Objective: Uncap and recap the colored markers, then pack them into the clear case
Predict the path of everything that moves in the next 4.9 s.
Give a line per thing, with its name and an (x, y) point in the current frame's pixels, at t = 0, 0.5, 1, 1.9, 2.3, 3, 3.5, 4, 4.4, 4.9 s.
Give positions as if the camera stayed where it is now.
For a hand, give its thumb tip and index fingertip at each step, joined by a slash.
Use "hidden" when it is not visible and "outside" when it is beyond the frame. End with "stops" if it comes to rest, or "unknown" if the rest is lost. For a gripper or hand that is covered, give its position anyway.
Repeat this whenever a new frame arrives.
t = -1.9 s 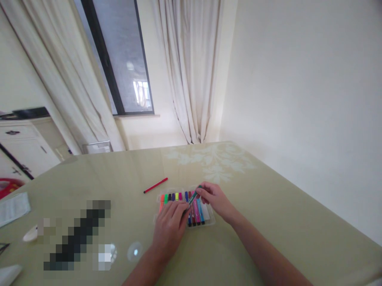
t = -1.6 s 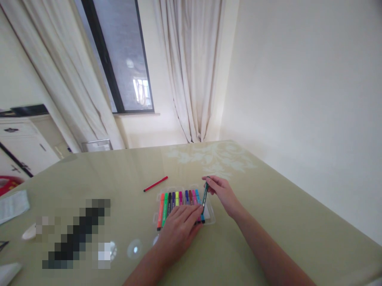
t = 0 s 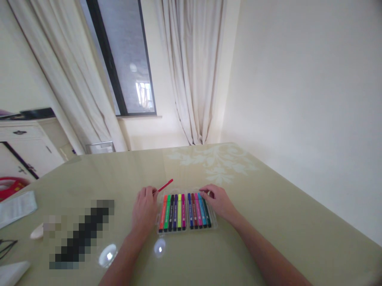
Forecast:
clear plastic marker case: (187, 211) (187, 211) (187, 211) (186, 207) (183, 200) (185, 197) (185, 197) (188, 197) (186, 199) (198, 210)
red marker: (162, 188) (207, 195) (211, 210) (206, 202) hidden hidden hidden hidden hidden hidden
dark green marker: (207, 211) (207, 211) (207, 211) (203, 203) hidden hidden hidden hidden hidden hidden
orange marker: (163, 213) (163, 213) (163, 213) (168, 203) hidden hidden hidden hidden hidden hidden
bright green marker: (168, 213) (168, 213) (168, 213) (171, 204) hidden hidden hidden hidden hidden hidden
left hand: (157, 192)/(158, 195) (199, 221)/(207, 211) (208, 234)/(216, 222) (161, 188)/(166, 189) (191, 211)/(187, 194) (189, 205)/(191, 190) (190, 203)/(191, 190) (191, 204)/(192, 191) (191, 203)/(192, 191) (201, 233)/(197, 197)
right hand: (201, 192)/(199, 192) (207, 183)/(204, 182) (207, 197)/(205, 193) (206, 183)/(202, 185) (192, 200)/(185, 188) (190, 209)/(180, 196) (189, 212)/(178, 198) (203, 196)/(197, 180) (201, 197)/(192, 185) (215, 188)/(210, 184)

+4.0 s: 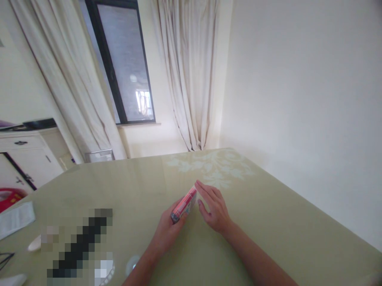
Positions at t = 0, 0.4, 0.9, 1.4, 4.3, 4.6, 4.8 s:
clear plastic marker case: (185, 203) (184, 205) (195, 216) (201, 212) (246, 189) stops
left hand: (189, 211)/(190, 197) (188, 210)/(190, 197) (200, 240)/(195, 203) (177, 207)/(179, 200) (185, 214)/(186, 206) unknown
right hand: (200, 202)/(193, 186) (199, 203)/(189, 191) (212, 194)/(208, 190) (193, 231)/(189, 208) unknown

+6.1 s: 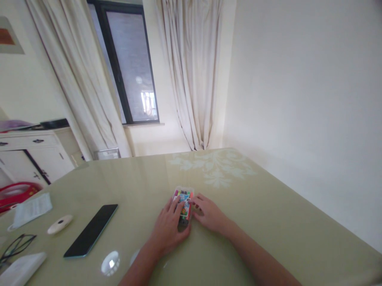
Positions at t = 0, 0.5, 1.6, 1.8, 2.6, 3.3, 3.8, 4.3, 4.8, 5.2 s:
clear plastic marker case: (183, 207) (187, 209) (186, 206) (186, 205) (189, 207) (186, 206) (196, 208) (196, 208) (201, 189) (201, 190)
red marker: hidden hidden hidden hidden (195, 213) (206, 212) (210, 202) (214, 194) (217, 188) (218, 187)
dark green marker: hidden hidden hidden hidden hidden (202, 212) (214, 209) (213, 209) (214, 189) (215, 189)
orange marker: hidden hidden hidden hidden hidden (169, 187) (172, 198) (173, 203) (179, 187) (179, 188)
bright green marker: hidden hidden hidden hidden hidden (171, 187) (175, 197) (176, 201) (182, 185) (183, 192)
black marker: hidden hidden hidden hidden hidden (177, 202) (183, 210) (185, 211) (189, 193) hidden
dark purple marker: hidden hidden hidden hidden hidden (179, 204) (186, 210) (188, 211) hidden hidden
yellow marker: hidden hidden hidden hidden hidden (172, 178) (180, 186) (182, 193) hidden hidden
magenta marker: hidden hidden hidden hidden hidden (183, 208) (194, 210) (195, 210) hidden hidden
dark blue marker: hidden hidden hidden hidden hidden (187, 207) (198, 206) (199, 208) (201, 194) (202, 184)
brown marker: hidden hidden hidden hidden hidden (191, 210) (202, 208) (203, 209) hidden hidden
pink marker: hidden hidden hidden hidden hidden (195, 210) (206, 209) (207, 209) (208, 189) (209, 189)
light blue marker: hidden hidden hidden hidden hidden (198, 211) (210, 208) (210, 209) (211, 189) (211, 188)
left hand: (185, 224)/(185, 202) (186, 219)/(189, 203) (182, 212)/(185, 203) (182, 212)/(186, 203) (178, 206)/(183, 198) (165, 204)/(166, 193) (174, 213)/(174, 205) (188, 226)/(179, 206) (190, 205)/(186, 193) (189, 206)/(185, 195)
right hand: (193, 212)/(186, 204) (188, 215)/(184, 208) (199, 200)/(196, 194) (199, 202)/(196, 195) (202, 194)/(200, 185) (209, 195)/(206, 189) (212, 195)/(212, 190) (215, 199)/(209, 192) (190, 188)/(186, 186) (183, 183)/(182, 186)

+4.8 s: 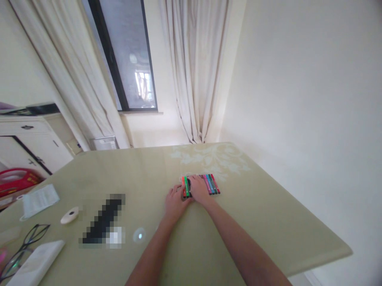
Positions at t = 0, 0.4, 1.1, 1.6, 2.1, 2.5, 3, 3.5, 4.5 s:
orange marker: (183, 187) (183, 186) (180, 183) (170, 183) (160, 183) (157, 186) (157, 186) (157, 186) (160, 180)
bright green marker: (187, 187) (187, 191) (184, 187) (175, 188) (161, 183) (158, 186) (158, 186) (158, 186) (161, 183)
dark purple marker: hidden hidden hidden hidden (195, 194) (195, 193) (192, 187) (171, 185) (165, 186)
dark blue marker: (200, 188) (199, 177) (193, 180) stops
left hand: (191, 198)/(186, 187) (189, 199)/(186, 189) (189, 195)/(184, 185) (179, 191)/(178, 180) (160, 193)/(161, 190) (188, 200)/(189, 191) (189, 198)/(186, 185) (163, 197)/(168, 188) (161, 193)/(161, 186)
right hand: (191, 183)/(187, 180) (184, 177)/(183, 179) (180, 166)/(183, 173) (172, 172)/(177, 178) (189, 175)/(189, 179) (187, 175)/(189, 177) (189, 166)/(192, 176) (193, 170)/(193, 176) (191, 173)/(193, 177)

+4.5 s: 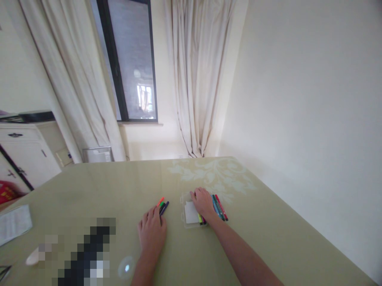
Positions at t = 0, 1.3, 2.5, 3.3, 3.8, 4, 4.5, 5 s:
orange marker: (160, 203) (152, 208) stops
bright green marker: (161, 207) (154, 212) stops
yellow marker: (200, 218) (187, 205) (165, 209) (165, 207) (162, 216) stops
magenta marker: (204, 220) (186, 211) (163, 209) (164, 206) (159, 216) stops
dark blue marker: (207, 213) (207, 213) (207, 213) (207, 213) (207, 213) (208, 214) (211, 211) (183, 207)
brown marker: (210, 208) (210, 208) hidden hidden hidden hidden (214, 212) (186, 209)
left hand: (158, 216)/(159, 207) (179, 218)/(184, 201) (160, 217)/(155, 207) (165, 210)/(164, 201) (193, 226)/(196, 216) (194, 227)/(196, 216) (193, 225)/(195, 215) (175, 221)/(180, 204)
right hand: (192, 192)/(194, 196) (185, 192)/(187, 201) (201, 192)/(202, 198) (201, 191)/(202, 197) (200, 191)/(202, 197) (200, 190)/(203, 195) (213, 184)/(215, 194) (193, 189)/(193, 198)

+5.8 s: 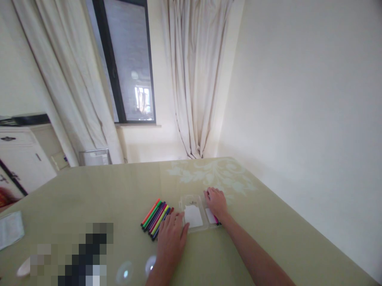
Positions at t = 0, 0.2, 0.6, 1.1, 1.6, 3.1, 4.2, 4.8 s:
dark green marker: hidden hidden hidden hidden hidden hidden (200, 223) (179, 218)
pink marker: (215, 219) (215, 219) (215, 219) (215, 219) (216, 217) (172, 212) (172, 216) (172, 216)
light blue marker: hidden hidden hidden hidden (220, 219) (175, 214) stops
left hand: (182, 223)/(183, 214) (191, 230)/(194, 221) (191, 229)/(194, 222) (191, 230)/(194, 221) (191, 229)/(194, 221) (169, 223)/(171, 214) (198, 238)/(199, 218) (172, 226)/(175, 215)
right hand: (206, 191)/(207, 195) (206, 192)/(207, 196) (205, 192)/(207, 197) (205, 192)/(207, 198) (209, 189)/(210, 194) (212, 195)/(212, 198) (202, 201)/(201, 213) (210, 210)/(209, 210)

